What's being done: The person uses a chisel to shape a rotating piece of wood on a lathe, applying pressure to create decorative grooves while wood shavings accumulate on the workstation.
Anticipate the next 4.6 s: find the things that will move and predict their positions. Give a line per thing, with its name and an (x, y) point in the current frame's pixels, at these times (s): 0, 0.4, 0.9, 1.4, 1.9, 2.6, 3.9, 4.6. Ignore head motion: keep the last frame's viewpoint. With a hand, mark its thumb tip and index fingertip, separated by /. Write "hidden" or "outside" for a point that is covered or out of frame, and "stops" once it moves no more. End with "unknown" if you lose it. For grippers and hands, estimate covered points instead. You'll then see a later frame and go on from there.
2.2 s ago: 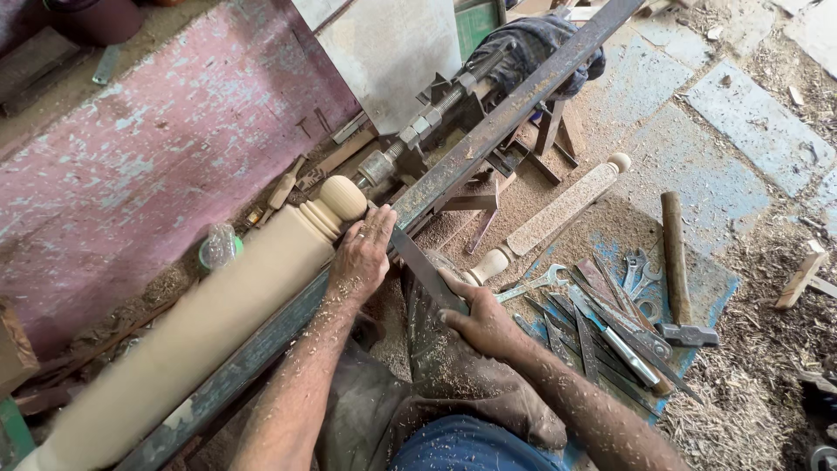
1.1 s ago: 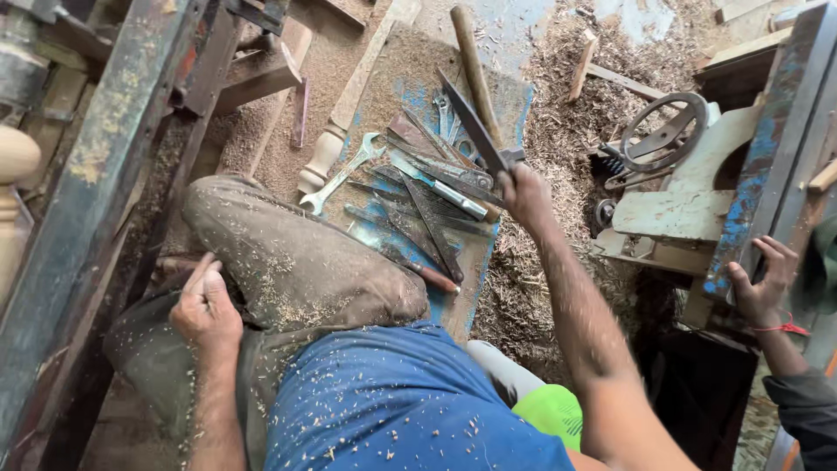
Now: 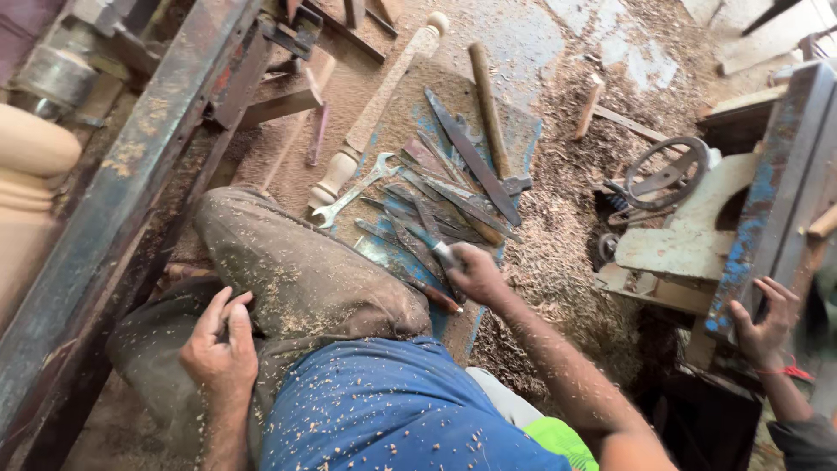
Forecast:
chisel with blue and silver handle: (441, 249) (393, 277) stops
narrow steel turning chisel: hidden hidden hidden (459, 206) (461, 213) (347, 208) (140, 192) (128, 151)
left hand: (236, 305)/(227, 288) (251, 295)/(238, 273) (254, 297)/(236, 272) (235, 301)/(223, 281) (246, 321)/(233, 294) (199, 290)/(155, 253) (107, 198)/(94, 154) (100, 194)/(69, 128)
right hand: (449, 267)/(445, 257) (438, 227)/(436, 207) (443, 230)/(440, 221) (463, 205)/(460, 207) (484, 239)/(478, 239) (367, 231)/(363, 210) (173, 210)/(159, 197) (149, 159)/(124, 147)

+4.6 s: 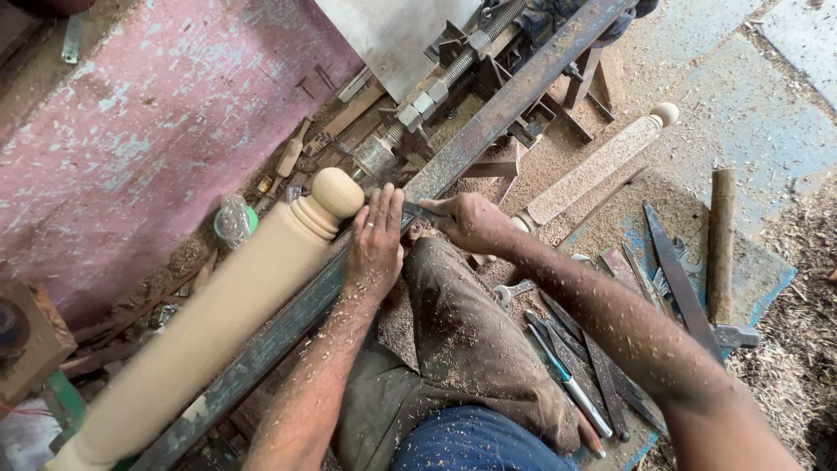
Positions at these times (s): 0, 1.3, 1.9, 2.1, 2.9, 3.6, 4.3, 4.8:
narrow steel turning chisel: (418, 212) (408, 196) (408, 199) (411, 199) (409, 184) (411, 185) (409, 192) (410, 208)
left hand: (387, 233)/(393, 191) (395, 228)/(391, 183) (392, 226)/(391, 183) (392, 230)/(391, 185) (391, 226)/(389, 172) (394, 224)/(390, 173) (392, 220)/(390, 179) (397, 235)/(393, 194)
right hand: (432, 224)/(418, 208) (432, 202)/(418, 194) (431, 202)/(439, 209) (428, 204)/(420, 203) (430, 190)/(420, 175) (433, 191)/(425, 179) (434, 201)/(428, 188) (429, 222)/(426, 201)

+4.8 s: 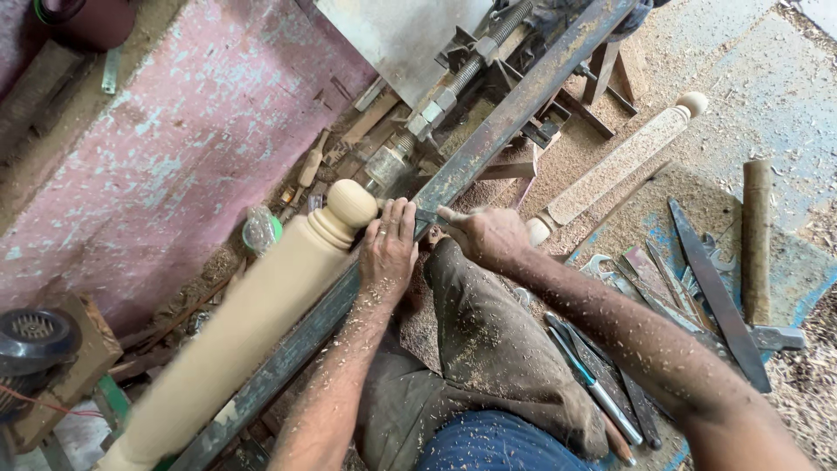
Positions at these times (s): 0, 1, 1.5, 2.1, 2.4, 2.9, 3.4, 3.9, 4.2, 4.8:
narrow steel turning chisel: (425, 216) (424, 236) (423, 247) (428, 254) (444, 201) (433, 197) (436, 213) (441, 225) (442, 228) (437, 234)
left hand: (413, 243)/(408, 203) (420, 239)/(407, 216) (411, 233)/(406, 222) (418, 238)/(418, 220) (422, 224)/(432, 195) (411, 217)/(414, 190) (419, 222)/(416, 200) (425, 228)/(417, 204) stops
right hand: (444, 230)/(441, 208) (439, 255)/(437, 232) (431, 268)/(434, 250) (436, 270)/(436, 243) (464, 217)/(446, 199) (453, 204)/(438, 193) (453, 225)/(443, 212) (453, 234)/(445, 214) (450, 238)/(442, 219) (442, 249)/(435, 226)

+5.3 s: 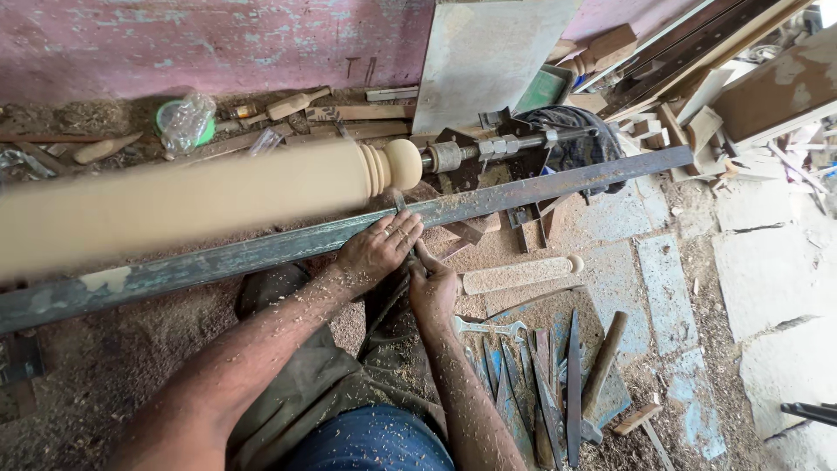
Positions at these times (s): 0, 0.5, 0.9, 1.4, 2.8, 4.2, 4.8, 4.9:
narrow steel turning chisel: (415, 251) (404, 252) (387, 243) (376, 246) (381, 258) (407, 246) (415, 246) (416, 244)
left hand: (407, 245)/(419, 223) (392, 244)/(412, 224) (363, 256)/(392, 233) (361, 257)/(384, 233) (356, 250)/(397, 236) (384, 245)/(416, 232) (395, 246)/(423, 230) (397, 245)/(424, 230)
right hand: (412, 264)/(419, 246) (394, 256)/(406, 238) (376, 254)/(390, 234) (361, 253)/(380, 231) (375, 271)/(391, 244) (405, 267)/(408, 238) (417, 265)/(415, 242) (418, 265)/(416, 243)

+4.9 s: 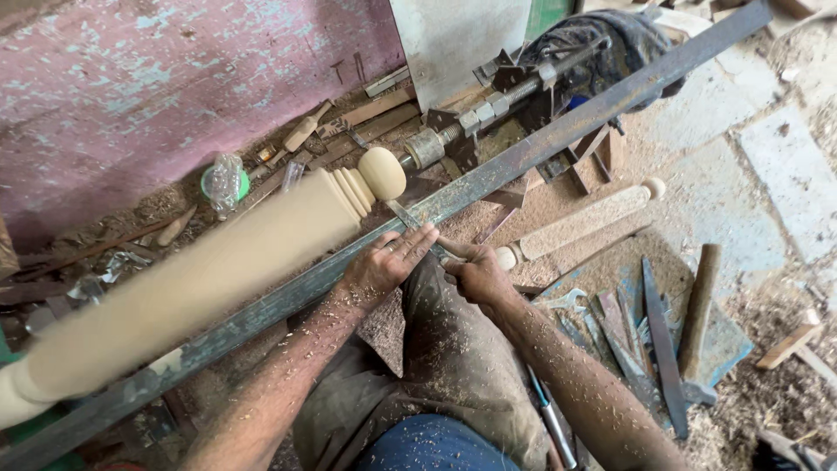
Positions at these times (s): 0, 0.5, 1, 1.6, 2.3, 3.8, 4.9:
narrow steel turning chisel: (433, 245) (440, 241) (440, 239) (439, 236) (444, 240) (410, 267) (420, 248)
left hand: (413, 254)/(434, 230) (422, 250)/(439, 228) (418, 251)/(436, 224) (423, 249)/(438, 223) (414, 247)/(432, 223) (388, 254)/(413, 231) (396, 251)/(417, 219)
right hand: (443, 265)/(436, 241) (450, 253)/(438, 233) (451, 251)/(438, 231) (454, 248)/(441, 229) (461, 260)/(448, 231) (409, 286)/(409, 263) (430, 271)/(424, 239)

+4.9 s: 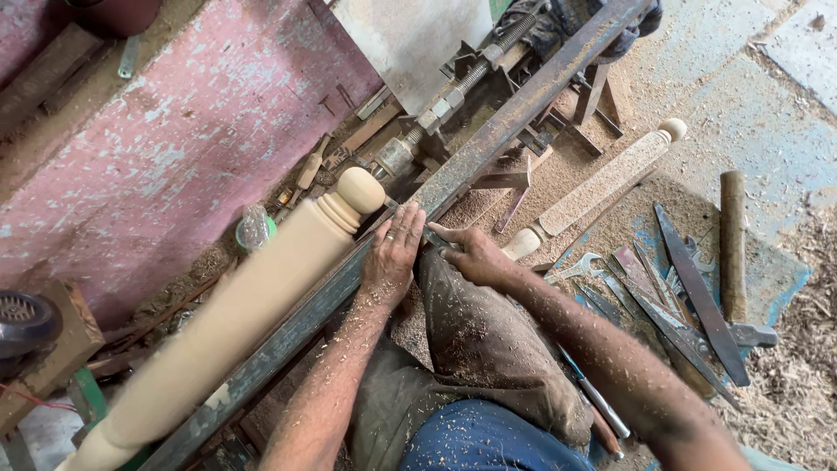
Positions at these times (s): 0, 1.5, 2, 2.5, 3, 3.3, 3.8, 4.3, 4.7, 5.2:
narrow steel turning chisel: (430, 235) (412, 257) (428, 243) (434, 232) (437, 216) (437, 211) (435, 206) (434, 198) (436, 225) (435, 236)
left hand: (410, 243)/(419, 208) (398, 245)/(405, 222) (402, 240)/(415, 211) (404, 240)/(417, 205) (407, 234)/(420, 196) (407, 234)/(420, 191) (411, 230)/(418, 185) (419, 228)/(414, 183) (411, 233)/(418, 202) (410, 237)/(418, 209)
right hand: (444, 255)/(433, 226) (411, 275)/(416, 245) (440, 263)/(432, 241) (437, 242)/(425, 209) (447, 231)/(430, 207) (450, 225)/(434, 207) (446, 217)/(433, 202) (449, 209)/(435, 198) (447, 241)/(437, 224) (445, 257)/(440, 233)

